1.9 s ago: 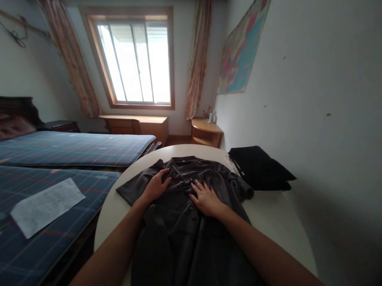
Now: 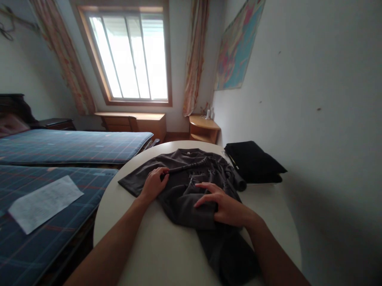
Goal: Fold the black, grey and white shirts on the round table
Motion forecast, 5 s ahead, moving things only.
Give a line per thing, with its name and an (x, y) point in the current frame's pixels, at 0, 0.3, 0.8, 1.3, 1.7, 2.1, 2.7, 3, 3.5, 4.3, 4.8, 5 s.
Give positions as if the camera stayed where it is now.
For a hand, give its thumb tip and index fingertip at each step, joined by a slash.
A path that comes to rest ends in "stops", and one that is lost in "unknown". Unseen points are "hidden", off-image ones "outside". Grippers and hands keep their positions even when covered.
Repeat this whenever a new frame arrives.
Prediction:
grey printed T-shirt: (194, 191) (195, 192) (194, 192) (195, 191) (195, 196) (195, 199) (185, 198) (187, 198) (185, 199) (178, 196) (180, 198) (181, 198)
left hand: (168, 175)/(169, 171) (166, 172)/(168, 172) (169, 174)/(170, 173) (174, 189)/(170, 179) (178, 186)/(172, 176) (181, 188)/(176, 176) (157, 176)/(157, 170) (172, 185)/(168, 176) (150, 181)/(147, 174) (130, 164)/(129, 161) (211, 267)/(216, 243) (214, 258)/(214, 250)
right hand: (213, 212)/(196, 204) (197, 207)/(196, 214) (208, 187)/(204, 191) (196, 210)/(193, 208) (197, 242)/(186, 223) (200, 259)/(182, 229) (204, 261)/(186, 212) (203, 229)/(194, 199) (233, 190)/(236, 193) (224, 177)/(224, 163) (228, 175)/(226, 172) (229, 175)/(226, 172)

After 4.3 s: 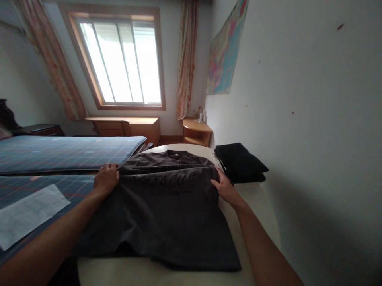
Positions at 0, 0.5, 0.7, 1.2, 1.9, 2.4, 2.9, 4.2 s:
grey printed T-shirt: (167, 199) (169, 201) (169, 200) (169, 203) (172, 213) (172, 214) (166, 212) (163, 221)
left hand: (119, 170)/(118, 166) (196, 267)/(201, 243) (200, 258)/(200, 250) (201, 266)/(201, 255) (187, 196)/(190, 189) (161, 184)/(159, 181) (161, 187)/(158, 186) (167, 177)/(164, 169)
right hand: (212, 178)/(212, 164) (216, 176)/(214, 173) (216, 176)/(214, 174) (214, 180)/(213, 175) (210, 189)/(209, 190) (191, 201)/(191, 189) (163, 241)/(162, 225) outside

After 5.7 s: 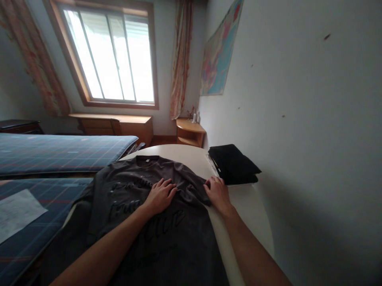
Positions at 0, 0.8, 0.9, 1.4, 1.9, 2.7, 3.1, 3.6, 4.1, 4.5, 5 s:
left hand: (175, 189)/(176, 186) (180, 193)/(182, 183) (180, 194)/(182, 184) (180, 193)/(182, 182) (176, 189)/(175, 179) (176, 192)/(177, 180) (167, 182)/(162, 168) (168, 184)/(170, 172) (168, 184)/(172, 178) (168, 182)/(170, 173) (168, 186)/(167, 176)
right hand: (206, 185)/(206, 185) (205, 190)/(209, 188) (206, 191)/(209, 192) (207, 160)/(205, 160) (187, 173)/(191, 168) (205, 157)/(204, 153) (174, 158)/(175, 153) (185, 188)/(183, 184) unknown

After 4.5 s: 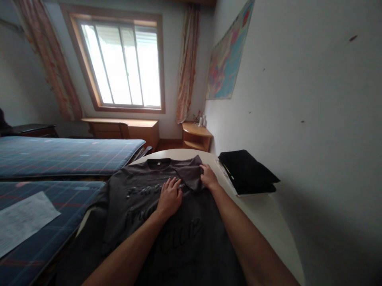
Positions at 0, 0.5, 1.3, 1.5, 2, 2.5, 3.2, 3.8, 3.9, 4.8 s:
left hand: (179, 189)/(180, 180) (180, 193)/(178, 183) (175, 190)/(177, 180) (175, 190)/(177, 181) (175, 187)/(177, 177) (180, 193)/(181, 183) (184, 191)/(180, 179) (182, 189)/(181, 179) (181, 189)/(182, 180) (189, 191)/(192, 181)
right hand: (202, 176)/(198, 167) (182, 189)/(188, 177) (180, 195)/(183, 183) (190, 190)/(190, 184) (201, 191)/(198, 190) (197, 196)/(195, 189) (211, 190)/(214, 189) (213, 201)/(216, 200) (214, 199)/(217, 198) (205, 189)/(202, 181)

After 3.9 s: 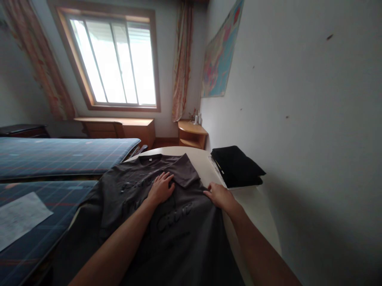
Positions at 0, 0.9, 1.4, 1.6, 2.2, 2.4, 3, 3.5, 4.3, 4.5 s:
grey printed T-shirt: (156, 221) (155, 221) (155, 220) (153, 220) (150, 220) (148, 220) (147, 221) (153, 216) (169, 212) (168, 214)
left hand: (173, 184)/(174, 175) (180, 185)/(183, 176) (185, 191)/(189, 187) (175, 178)/(180, 176) (170, 179)/(173, 173) (163, 176)/(167, 168) (168, 180)/(176, 172) (179, 172)/(181, 172) (192, 196)/(197, 189) (190, 207)/(197, 203)
right hand: (205, 193)/(208, 191) (196, 183)/(193, 176) (199, 185)/(196, 175) (189, 190)/(182, 176) (186, 209)/(185, 203) (180, 210)/(174, 202) (177, 212)/(183, 213) (187, 207)/(192, 207) (218, 218)/(223, 220) (231, 226)/(224, 218)

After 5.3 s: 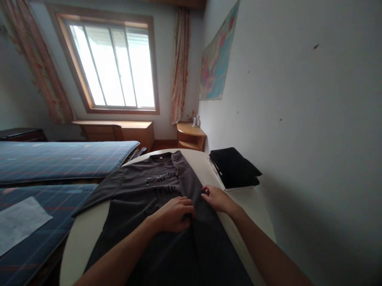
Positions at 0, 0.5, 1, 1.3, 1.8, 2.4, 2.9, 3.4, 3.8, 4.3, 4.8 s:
left hand: (187, 221)/(193, 221) (178, 196)/(181, 185) (179, 180)/(180, 173) (181, 176)/(181, 173) (175, 173)/(176, 174) (173, 173)/(174, 172) (176, 168)/(174, 165) (174, 166)/(174, 163) (172, 170)/(171, 166) (169, 182)/(168, 174) (185, 217)/(194, 207)
right hand: (202, 194)/(202, 191) (200, 189)/(201, 186) (193, 197)/(192, 192) (190, 210)/(182, 212) (185, 213)/(179, 209) (183, 214)/(180, 215) (184, 217)/(180, 218) (184, 216)/(180, 217) (183, 215)/(180, 217) (201, 194)/(201, 192) (201, 193)/(203, 194)

